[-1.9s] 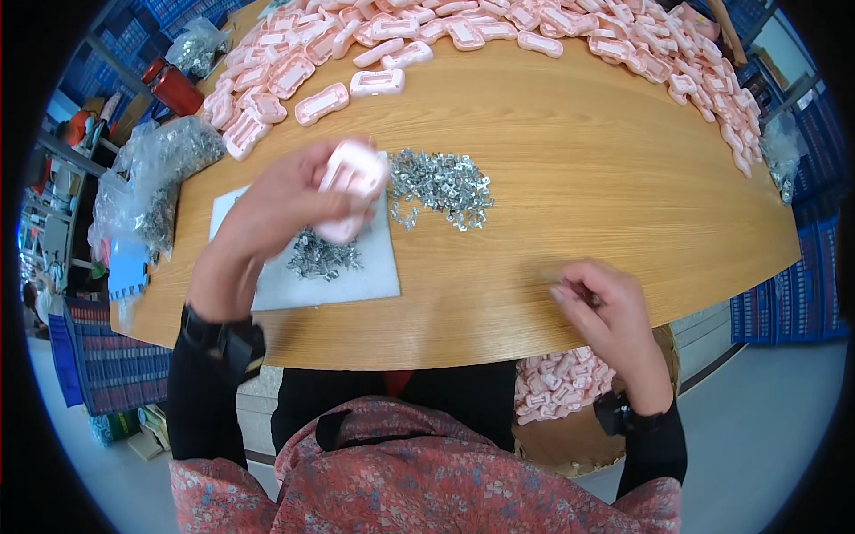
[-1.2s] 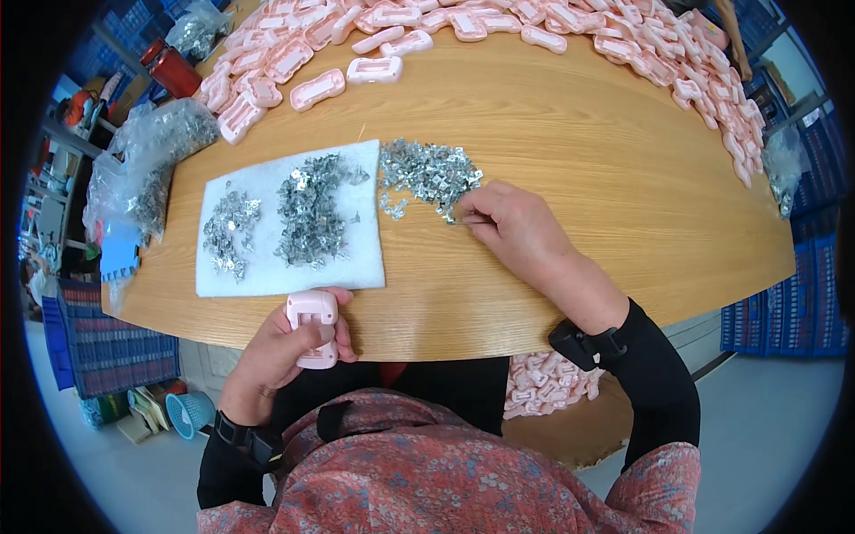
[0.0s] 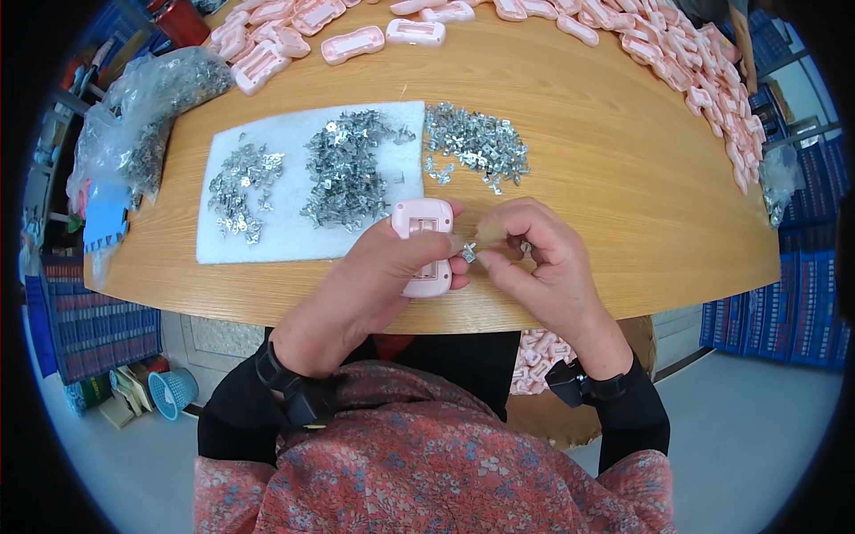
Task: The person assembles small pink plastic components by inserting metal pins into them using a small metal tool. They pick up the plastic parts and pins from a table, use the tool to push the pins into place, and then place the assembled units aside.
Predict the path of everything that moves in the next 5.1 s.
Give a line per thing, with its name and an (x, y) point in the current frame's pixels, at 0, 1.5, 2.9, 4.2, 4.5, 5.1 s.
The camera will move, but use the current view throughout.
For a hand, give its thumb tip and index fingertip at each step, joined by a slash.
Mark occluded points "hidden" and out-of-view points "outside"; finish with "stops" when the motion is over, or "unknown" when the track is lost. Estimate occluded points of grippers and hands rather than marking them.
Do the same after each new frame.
pink plastic shell: (423, 247) (423, 299) (431, 311) (418, 311) stops
small thin metal tool: (517, 246) (458, 267) (495, 269) (475, 261) (481, 263) (475, 271)
small metal contact plate: (469, 251) (440, 271) (444, 283) hidden hidden hidden
left hand: (458, 236)/(459, 211) (414, 232)/(458, 280) (427, 247)/(468, 295) (427, 294)/(443, 263) (422, 298)/(447, 266) (422, 299)/(439, 273)
right hand: (485, 255)/(492, 235) (459, 286)/(464, 270) (461, 281)/(472, 272) (439, 283)/(438, 271) (439, 284)/(447, 277) (439, 287)/(451, 260)

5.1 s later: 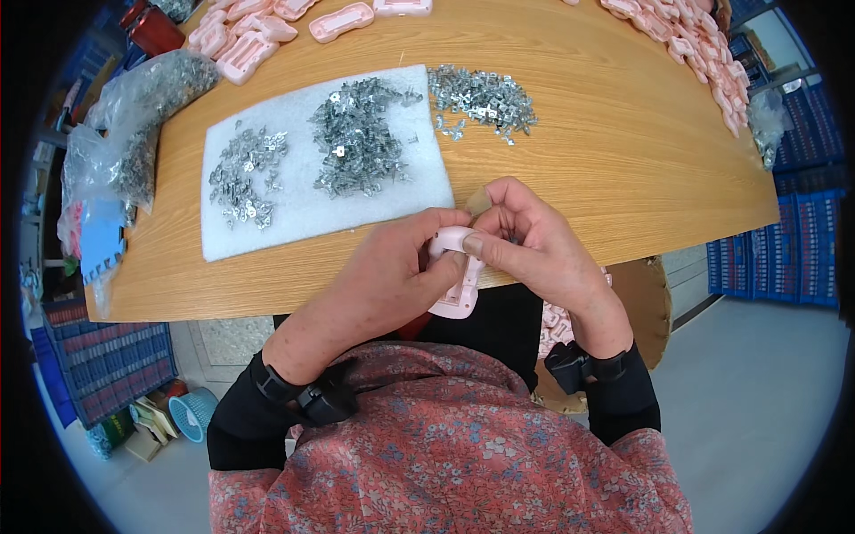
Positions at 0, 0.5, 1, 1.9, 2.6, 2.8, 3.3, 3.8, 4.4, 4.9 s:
pink plastic shell: (454, 272) (380, 224) (378, 237) (441, 235) (440, 235) (441, 236) (442, 235) (443, 235) (443, 231) (465, 259)
small thin metal tool: (505, 219) (536, 207) (474, 235) (493, 186) (465, 221) (464, 221) (456, 216) (461, 220) (489, 198) (507, 238)
small metal contact plate: hidden hidden hidden (437, 212) (437, 215) (438, 216) (438, 215) (441, 213) (439, 209) (457, 238)
left hand: (454, 256)/(466, 228) (383, 184)/(431, 189) (368, 192)/(428, 189) (445, 231)/(440, 194) (447, 231)/(438, 195) (447, 232)/(440, 195) (444, 223)/(442, 194) (448, 223)/(445, 194) (441, 222)/(442, 190) (442, 246)/(459, 211)
right hand: (472, 239)/(479, 213) (487, 208)/(478, 188) (442, 240)/(436, 213) (486, 212)/(490, 195) (490, 242)/(475, 220) (493, 245)/(477, 224) (497, 243)/(479, 225) (498, 243)/(480, 219) (497, 229)/(500, 202) (471, 246)/(475, 220)

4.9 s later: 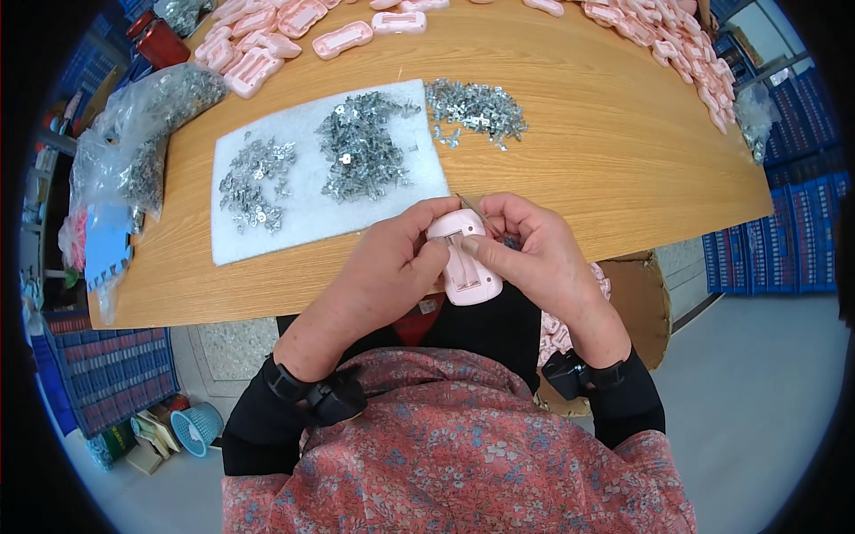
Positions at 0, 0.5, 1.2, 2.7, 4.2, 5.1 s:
pink plastic shell: (464, 256) (401, 239) (464, 224) (386, 246) (404, 263) (357, 250)
small thin metal tool: (502, 235) (484, 216) (530, 256) (456, 173) (441, 197) (437, 202)
small metal contact pin: hidden hidden hidden (422, 200) (404, 240) (385, 225)
left hand: (442, 245)/(456, 213) (412, 198)/(450, 207) (439, 228)/(447, 195) (357, 194)/(421, 205) (395, 242)/(414, 211) (360, 214)/(406, 220)
right hand: (469, 242)/(471, 220) (480, 232)/(471, 221) (479, 264)/(500, 228) (435, 201)/(448, 193) (408, 225)/(421, 228) (397, 227)/(407, 211)

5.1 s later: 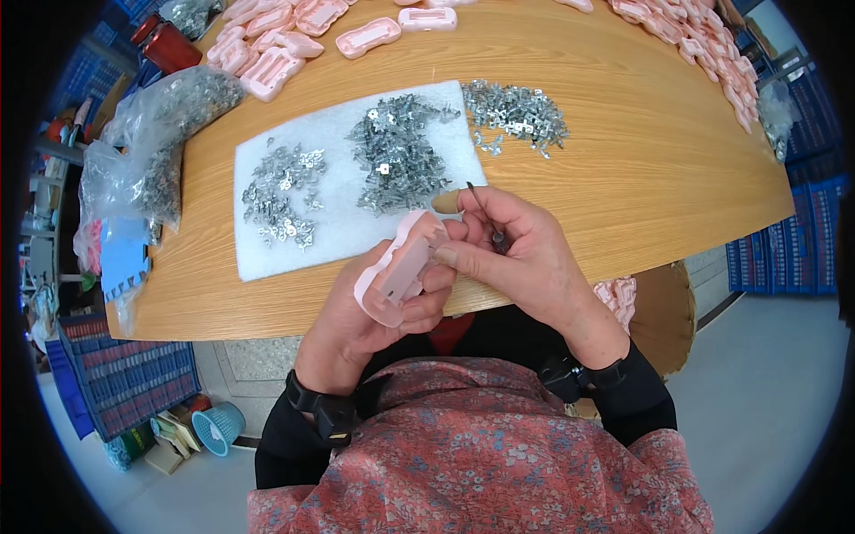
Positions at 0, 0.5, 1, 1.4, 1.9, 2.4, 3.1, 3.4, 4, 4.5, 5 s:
pink plastic shell: (401, 268) (391, 286) (332, 336) (323, 305) (371, 282) (388, 278) (406, 285) (413, 287) (371, 290) (384, 291) (429, 299)
small thin metal tool: (486, 218) (481, 183) (316, 202) (333, 166) (413, 208) (417, 243) (451, 208) (447, 211) (440, 220) (445, 219) (505, 240)
small metal contact pin: hidden hidden hidden (326, 200) (376, 241) (395, 251) (414, 262) (409, 263) (399, 264) (412, 272) (461, 279)
left hand: (403, 230)/(452, 236) (391, 250)/(450, 244) (311, 312)/(343, 269) (307, 294)/(328, 244) (329, 245)/(380, 218) (352, 239)/(397, 219) (390, 263)/(404, 230) (407, 264)/(412, 232) (371, 255)/(416, 254) (377, 245)/(427, 251) (429, 262)/(482, 269)
right hand: (445, 245)/(453, 227) (443, 224)/(445, 216) (326, 209)/(333, 199) (330, 202)/(340, 197) (383, 243)/(392, 237) (411, 250)/(415, 240) (420, 243)/(415, 234) (418, 245)/(417, 236) (406, 259)/(404, 243) (414, 260)/(410, 242) (471, 278)/(455, 259)

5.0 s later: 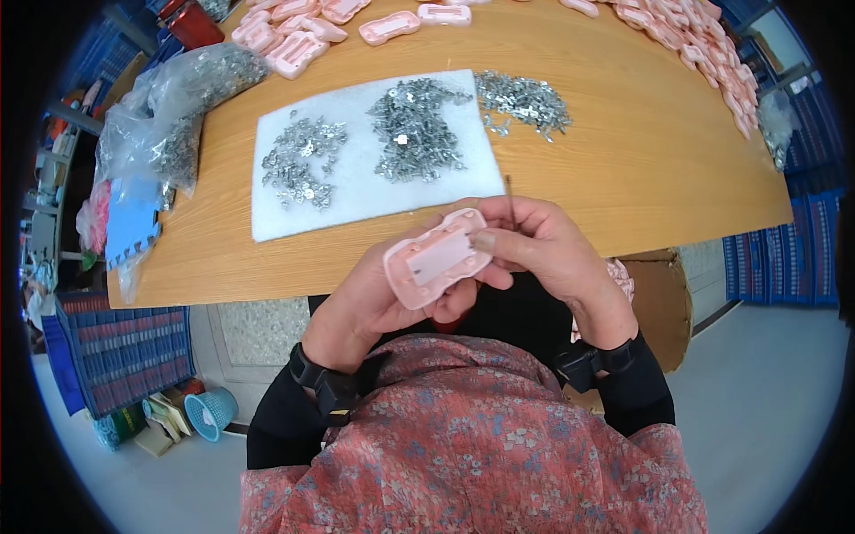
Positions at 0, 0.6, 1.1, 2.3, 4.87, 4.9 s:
pink plastic shell: (389, 27) (389, 27) (391, 25) (431, 202) (477, 245) (473, 240)
small thin metal tool: (510, 206) (672, 308) (679, 282) (536, 171) (518, 174) (527, 170)
small metal contact plate: hidden hidden hidden (496, 178) (469, 218) (468, 219)
left hand: (440, 222)/(489, 233) (380, 49)/(384, 50) (410, 25)/(400, 11) (461, 190)/(467, 156) (466, 219)/(480, 196) (465, 216)/(480, 197)
right hand: (479, 237)/(464, 224) (673, 296)/(668, 299) (664, 275)/(659, 270) (515, 181)/(523, 169) (499, 199)/(497, 192) (507, 194)/(503, 186)

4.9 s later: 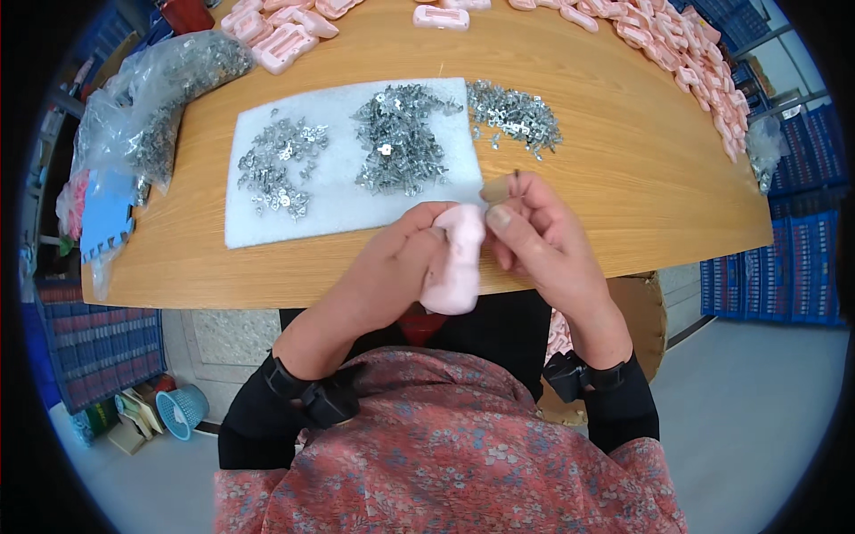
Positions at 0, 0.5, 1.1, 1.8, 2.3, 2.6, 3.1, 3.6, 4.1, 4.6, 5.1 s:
pink plastic shell: (454, 259) (404, 241) (476, 237) (355, 300) (327, 293) (331, 290) (330, 290) (322, 289) (318, 286) stops
small thin metal tool: (518, 192) (488, 247) (546, 246) (359, 176) (318, 160) (342, 155) (328, 176) (550, 167) (568, 165) (555, 183) (569, 184)
small metal contact plate: (451, 237) hidden hidden hidden hidden hidden hidden (323, 316) stops
small metal contact pin: hidden hidden hidden hidden hidden hidden hidden (516, 178) (542, 185) stops
left hand: (448, 235)/(465, 214) (419, 206)/(456, 213) (439, 237)/(457, 206) (366, 293)/(398, 264) (335, 285)/(367, 253) (338, 287)/(369, 251) (337, 282)/(369, 252) (332, 279)/(363, 252) (323, 276)/(352, 246) (319, 274)/(348, 242) (316, 275)/(344, 245)
right hand: (495, 216)/(491, 207) (460, 261)/(459, 237) (506, 257)/(512, 227) (353, 184)/(351, 166) (326, 164)/(321, 156) (342, 165)/(340, 152) (339, 178)/(330, 163) (519, 176)/(523, 165) (564, 181)/(565, 172) (577, 203)/(563, 180) (583, 198)/(576, 179)

